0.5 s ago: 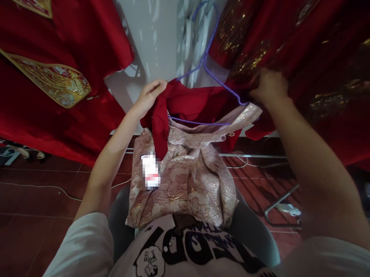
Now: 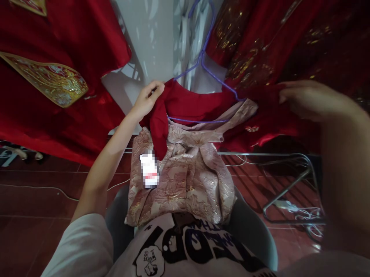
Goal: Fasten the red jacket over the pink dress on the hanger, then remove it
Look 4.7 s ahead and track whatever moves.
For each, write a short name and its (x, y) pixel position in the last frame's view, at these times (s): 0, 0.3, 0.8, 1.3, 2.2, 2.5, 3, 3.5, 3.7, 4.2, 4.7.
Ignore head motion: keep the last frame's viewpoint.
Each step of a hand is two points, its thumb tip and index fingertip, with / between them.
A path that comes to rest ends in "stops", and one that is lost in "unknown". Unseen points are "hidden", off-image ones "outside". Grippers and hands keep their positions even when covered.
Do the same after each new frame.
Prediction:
left hand: (163, 88)/(163, 91) (162, 88)/(162, 92) (151, 86)/(150, 88) (165, 107)/(165, 106) (184, 119)/(181, 112) (184, 121)/(186, 119) (188, 121)/(188, 120) (187, 121)/(188, 124) (189, 122)/(194, 121) (182, 124)/(189, 127) (164, 131)/(169, 130)

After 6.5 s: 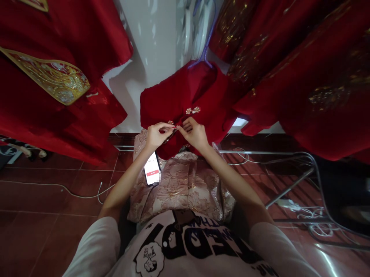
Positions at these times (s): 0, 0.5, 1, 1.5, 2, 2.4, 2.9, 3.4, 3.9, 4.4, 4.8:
left hand: (173, 130)/(174, 127) (170, 128)/(172, 124) (167, 145)/(169, 141) (167, 143)/(169, 141) (169, 143)/(169, 140) (165, 145)/(169, 143) (172, 151)/(174, 147) (176, 151)/(174, 147) (175, 148)/(174, 147) (173, 150)/(175, 143) (177, 150)/(176, 148)
right hand: (176, 126)/(183, 127) (176, 126)/(181, 126) (186, 144)/(187, 141) (185, 147)/(185, 146) (187, 147)/(186, 146) (187, 146)/(188, 143) (179, 148)/(182, 147) (179, 147)/(180, 146) (178, 147)/(179, 147) (184, 141)/(184, 140) (184, 141)/(184, 141)

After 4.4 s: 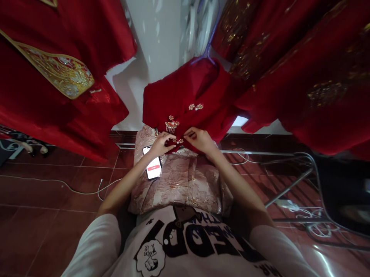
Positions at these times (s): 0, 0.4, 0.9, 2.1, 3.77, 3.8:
left hand: (174, 146)/(176, 140) (178, 145)/(177, 144) (177, 143)/(177, 143) (174, 123)/(173, 123) (193, 108)/(197, 108) (193, 107)/(198, 108)
right hand: (185, 137)/(185, 136) (185, 137)/(185, 137) (184, 140)/(183, 140) (187, 141)/(185, 141) (198, 79)/(198, 71) (199, 79)/(198, 71)

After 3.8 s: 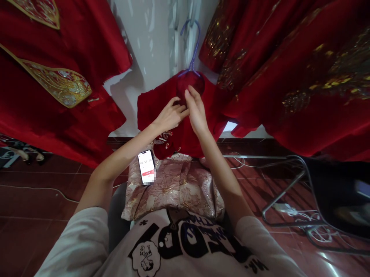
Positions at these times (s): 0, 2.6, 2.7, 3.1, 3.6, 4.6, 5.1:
red jacket: (182, 110) (149, 139) stops
pink brocade dress: (176, 182) (179, 169) (179, 171) stops
left hand: (183, 115)/(188, 115) (144, 112)/(142, 118) (145, 112)/(143, 119) (156, 118)/(155, 114) (165, 121)/(164, 120) (160, 120)/(158, 120) (158, 147)/(159, 143)
right hand: (186, 90)/(187, 83) (231, 121)/(230, 122) (226, 128)/(225, 130) (205, 161)/(202, 136) (223, 146)/(225, 137) (238, 108)/(242, 96) (223, 97)/(222, 94)

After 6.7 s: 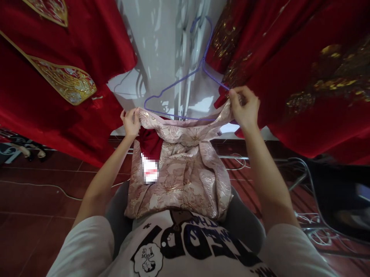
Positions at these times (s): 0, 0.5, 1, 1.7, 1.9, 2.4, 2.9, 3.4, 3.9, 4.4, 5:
red jacket: (151, 140) (151, 140) (151, 140) (145, 129) (150, 119) (164, 109) (172, 107) (185, 103) (191, 104) (194, 106) (191, 106)
pink brocade dress: (181, 166) (181, 167) (181, 167) (181, 166) (182, 166) (182, 182) stops
purple hanger: (202, 66) (202, 66) (204, 66) (201, 67) (200, 67) (194, 67) (194, 67) (200, 68) stops
left hand: (138, 108)/(140, 110) (138, 105)/(141, 108) (145, 92)/(151, 99) (141, 96)/(134, 105) (156, 78)/(145, 90) (172, 82)/(158, 93) (169, 86)/(162, 95) (169, 89)/(161, 99) (169, 93)/(159, 103) (167, 94)/(160, 104) (177, 103)/(172, 106)
right hand: (231, 90)/(228, 94) (231, 91)/(229, 96) (232, 90)/(230, 96) (230, 93)/(227, 97) (228, 97)/(229, 102) (191, 106)/(191, 109) (186, 113)/(187, 103) (220, 86)/(217, 79) (255, 91)/(251, 82) unknown

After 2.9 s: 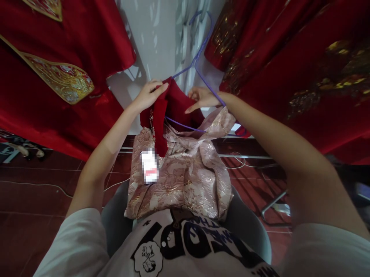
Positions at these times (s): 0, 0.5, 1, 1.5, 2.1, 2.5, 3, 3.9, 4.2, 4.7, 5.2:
red jacket: (172, 106) (186, 102) (192, 103) (195, 105) (192, 105) (191, 104) (192, 105) (192, 106) (193, 106) (190, 109) (189, 108)
left hand: (169, 84)/(162, 94) (168, 88)/(160, 98) (168, 91)/(158, 102) (166, 93)/(160, 103) (177, 102)/(171, 106) (187, 109)/(185, 106) (182, 118)/(181, 115) (184, 120)/(185, 121) (186, 121)/(188, 122) (166, 120)/(170, 120) (172, 130)/(175, 126)
right hand: (186, 112)/(187, 102) (221, 84)/(218, 77) (257, 89)/(253, 80) unknown

